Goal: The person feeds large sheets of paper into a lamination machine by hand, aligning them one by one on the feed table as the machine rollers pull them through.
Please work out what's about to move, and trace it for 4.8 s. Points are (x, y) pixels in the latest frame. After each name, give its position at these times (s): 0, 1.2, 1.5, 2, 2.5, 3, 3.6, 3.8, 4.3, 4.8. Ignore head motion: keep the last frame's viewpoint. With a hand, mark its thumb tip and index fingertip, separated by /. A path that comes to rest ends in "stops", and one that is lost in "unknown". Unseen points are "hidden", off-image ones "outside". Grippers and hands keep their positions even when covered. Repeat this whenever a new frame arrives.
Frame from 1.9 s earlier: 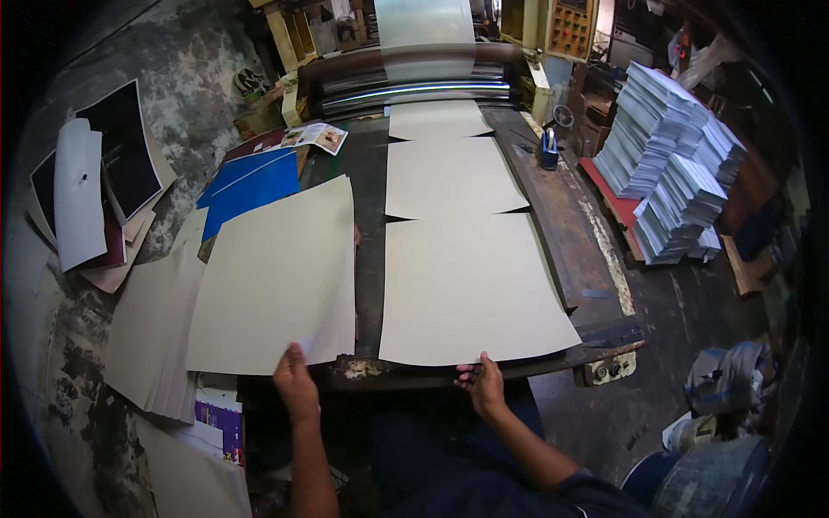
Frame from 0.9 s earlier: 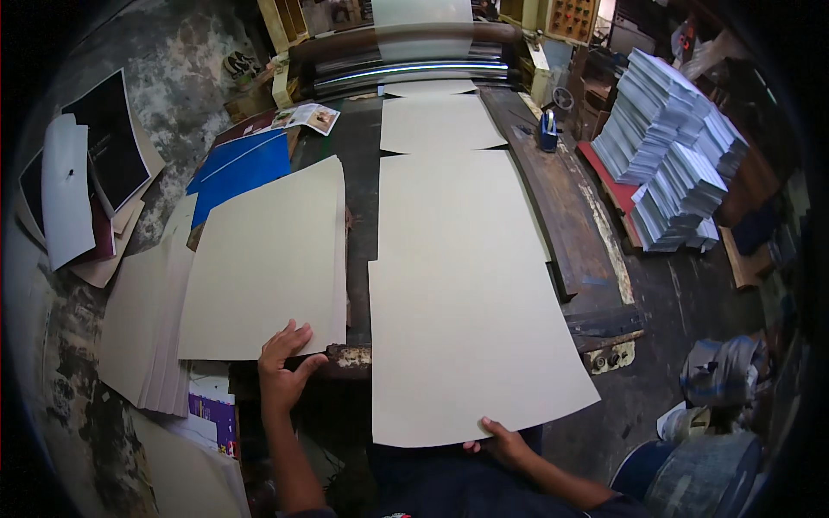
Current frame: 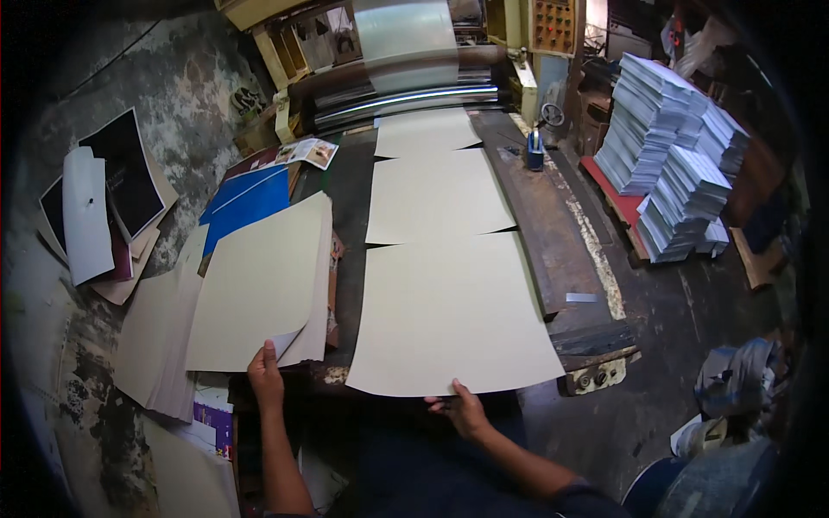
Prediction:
cream paper sheet: (447, 313) (371, 149) stops
cream paper sheet: (259, 287) (275, 278) (265, 282) (266, 284) (375, 339) (380, 281) (307, 238) stops
cream paper sheet: hidden hidden hidden (213, 319) (213, 319) (242, 290) (263, 281) (345, 291) (424, 339) (415, 313)
left hand: (267, 342)/(276, 361) (259, 335)/(259, 359) (278, 341)/(277, 354) (314, 383)/(315, 370) (302, 368)/(290, 343) (285, 347)/(287, 342) (300, 369)/(303, 366) (333, 405)/(331, 381) (299, 363)/(290, 347) (272, 338)/(281, 348)
right hand: (454, 380)/(434, 386) (442, 463)/(465, 462) (428, 446)/(445, 449) (408, 347)/(397, 357) (435, 392)/(425, 399) (449, 328)/(432, 339) (439, 306)/(423, 309) (429, 344)/(421, 347) (446, 411)/(435, 417) (464, 354)/(450, 363)

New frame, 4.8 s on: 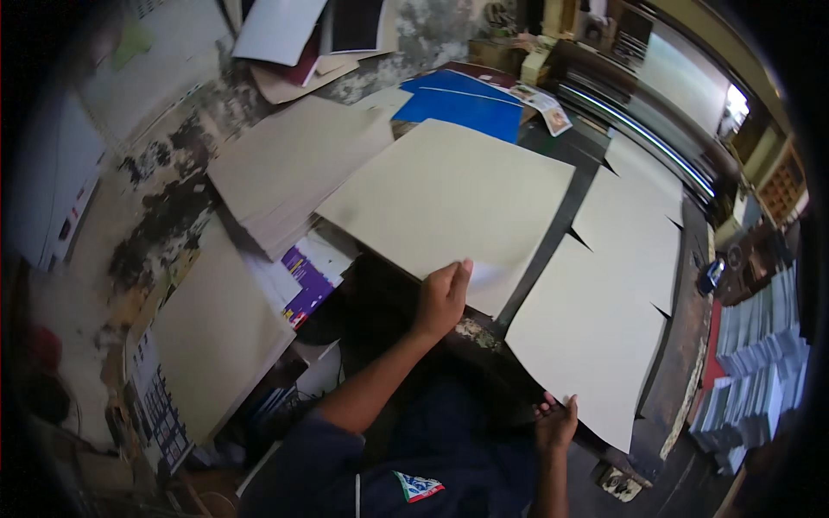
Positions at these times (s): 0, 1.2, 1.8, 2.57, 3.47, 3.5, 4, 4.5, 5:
cream paper sheet: (589, 343) (671, 192) stops
cream paper sheet: (447, 207) (585, 377) (613, 377) (746, 234) stops
cream paper sheet: hidden (477, 208) (494, 198) (477, 184) (507, 202) (489, 196) (480, 193) (622, 322) (627, 342)
cream paper sheet: hidden hidden hidden hidden hidden hidden hidden (472, 206) (493, 212)
left hand: (471, 266)/(466, 278) (486, 317)/(488, 283) (473, 248)/(463, 246) (459, 288)/(452, 272) (488, 315)/(475, 294) (486, 320)/(476, 296) (430, 257)/(443, 260) (489, 360)/(495, 318) (467, 295)/(466, 287)
right hand: (576, 396)/(558, 392) (536, 449)/(514, 447) (541, 441)/(515, 436) (581, 333)/(555, 316) (558, 205)/(571, 194) (560, 227)/(573, 217) (596, 312)/(586, 311) (565, 381)/(553, 378) (564, 372)/(551, 371)

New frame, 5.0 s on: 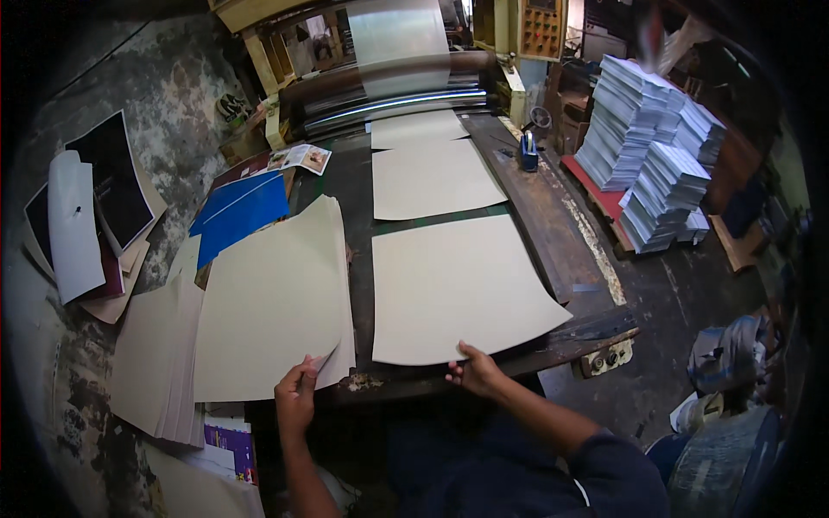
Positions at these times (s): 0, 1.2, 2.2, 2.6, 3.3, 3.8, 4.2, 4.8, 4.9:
cream paper sheet: (456, 289) (415, 141) stops
cream paper sheet: (269, 304) (415, 290) (456, 270) (450, 252) (428, 203) stops
cream paper sheet: hidden (252, 314) (271, 304) (254, 297) (452, 314) (467, 332) (459, 301) (415, 149) (415, 149)
left hand: (316, 370)/(315, 363) (383, 416)/(372, 388) (315, 370)/(318, 364) (254, 369)/(277, 359) (356, 393)/(333, 361) (340, 390)/(319, 366) (320, 378)/(318, 365) (304, 369)/(308, 362) (308, 370)/(310, 363)
right hand: (460, 342)/(451, 350) (466, 340)/(459, 347) (476, 316)/(461, 326) (471, 303)/(460, 310) (477, 382)/(469, 387) (477, 394)/(465, 404) (477, 352)/(458, 363) (449, 374)/(404, 365) (482, 465)/(369, 441)

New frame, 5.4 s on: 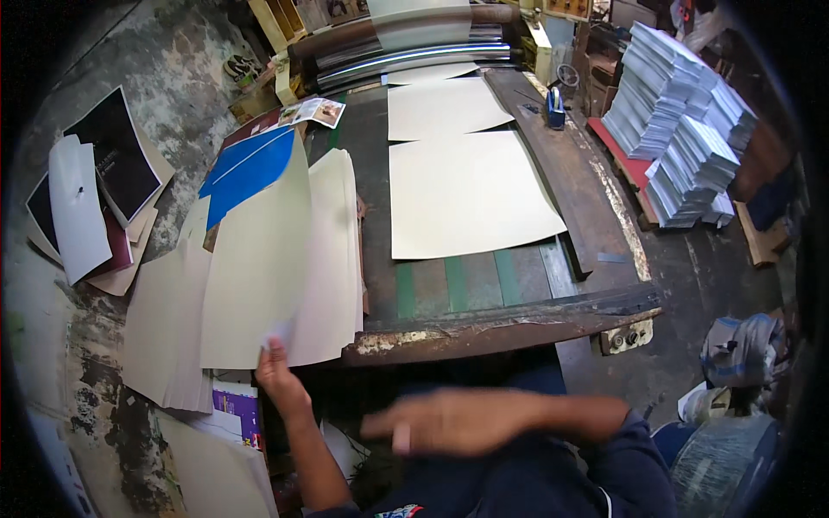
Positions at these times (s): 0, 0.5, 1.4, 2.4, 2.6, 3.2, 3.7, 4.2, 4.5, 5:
cream paper sheet: (259, 259) (455, 266) (475, 232) (453, 157) stops
cream paper sheet: hidden (270, 274) (276, 267) (466, 276) (484, 310) (484, 276) (477, 240) (434, 120) stops
cream paper sheet: hidden hidden hidden (278, 267) (278, 267) (279, 267) (278, 267) (446, 274) (475, 302) (491, 313)
left hand: (278, 337)/(293, 328) (388, 392)/(375, 354) (315, 327)/(327, 326) (368, 370)/(346, 335) (349, 356)/(336, 333) (332, 335)/(332, 328) (324, 340)/(334, 334) (399, 397)/(392, 374) (355, 361)/(335, 329) (332, 337)/(327, 324)
right hand: (406, 428)/(384, 414) (486, 340)/(476, 342) (488, 286)/(468, 296) (487, 349)/(478, 354) (487, 378)/(477, 381) (495, 335)/(474, 346) (491, 312)/(474, 313) (494, 345)/(484, 343) (497, 382)/(486, 385) (495, 391)/(478, 398)

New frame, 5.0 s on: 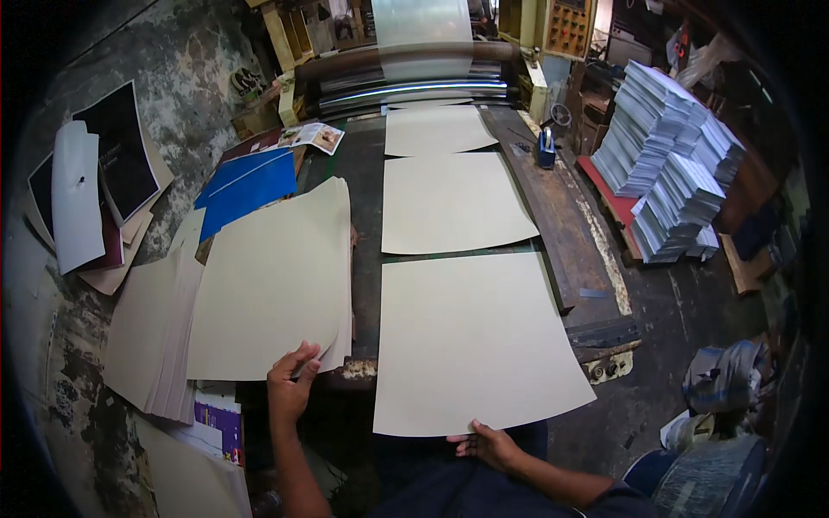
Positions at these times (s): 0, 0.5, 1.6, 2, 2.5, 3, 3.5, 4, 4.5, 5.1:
cream paper sheet: (473, 343) (468, 305) (430, 121) stops
cream paper sheet: (272, 285) (271, 283) (425, 301) (460, 346) (464, 343) (459, 304) (453, 150) stops
cream paper sheet: hidden hidden (284, 298) (284, 298) (284, 298) (284, 298) (284, 298) (267, 283) (429, 287) (452, 314)
left hand: (318, 360)/(314, 347) (312, 348)/(307, 336) (386, 408)/(384, 403) outside outside outside (350, 377)/(322, 326) (260, 340)/(276, 339) (465, 447)/(474, 435) outside
right hand: (474, 419)/(458, 426) (476, 370)/(455, 379) (468, 357)/(459, 356) (475, 403)/(466, 412) (473, 399)/(462, 408) (481, 352)/(463, 362) (473, 349)/(440, 330) (414, 346)/(383, 344) (464, 366)/(455, 362) (471, 371)/(457, 380)

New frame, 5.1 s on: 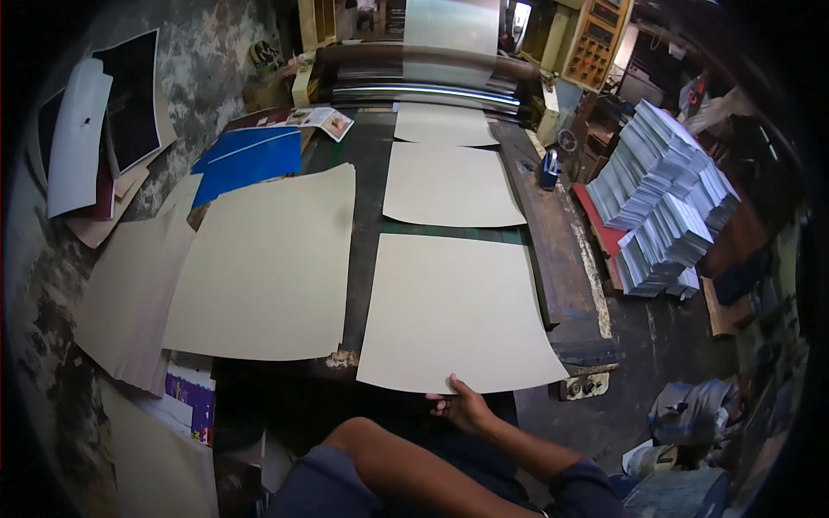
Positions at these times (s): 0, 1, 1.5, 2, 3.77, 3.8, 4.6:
cream paper sheet: (453, 311) (468, 120) stops
cream paper sheet: (266, 265) (266, 265) (284, 260) (282, 258) (494, 194) stops
cream paper sheet: hidden hidden hidden hidden (398, 260) (403, 266) (455, 303)
cream paper sheet: hidden hidden hidden hidden (232, 272) (232, 272) (271, 256)
left hand: outside (311, 305)/(310, 264) (307, 347)/(306, 325) (266, 333)/(277, 329) (343, 370)/(347, 361) (350, 377)/(353, 362) (299, 332)/(305, 327)
right hand: (451, 373)/(436, 381) (456, 300)/(445, 302) (546, 495)/(530, 512) (409, 381)/(417, 377) (437, 318)/(417, 320) (435, 329)/(421, 333) (454, 361)/(432, 370)

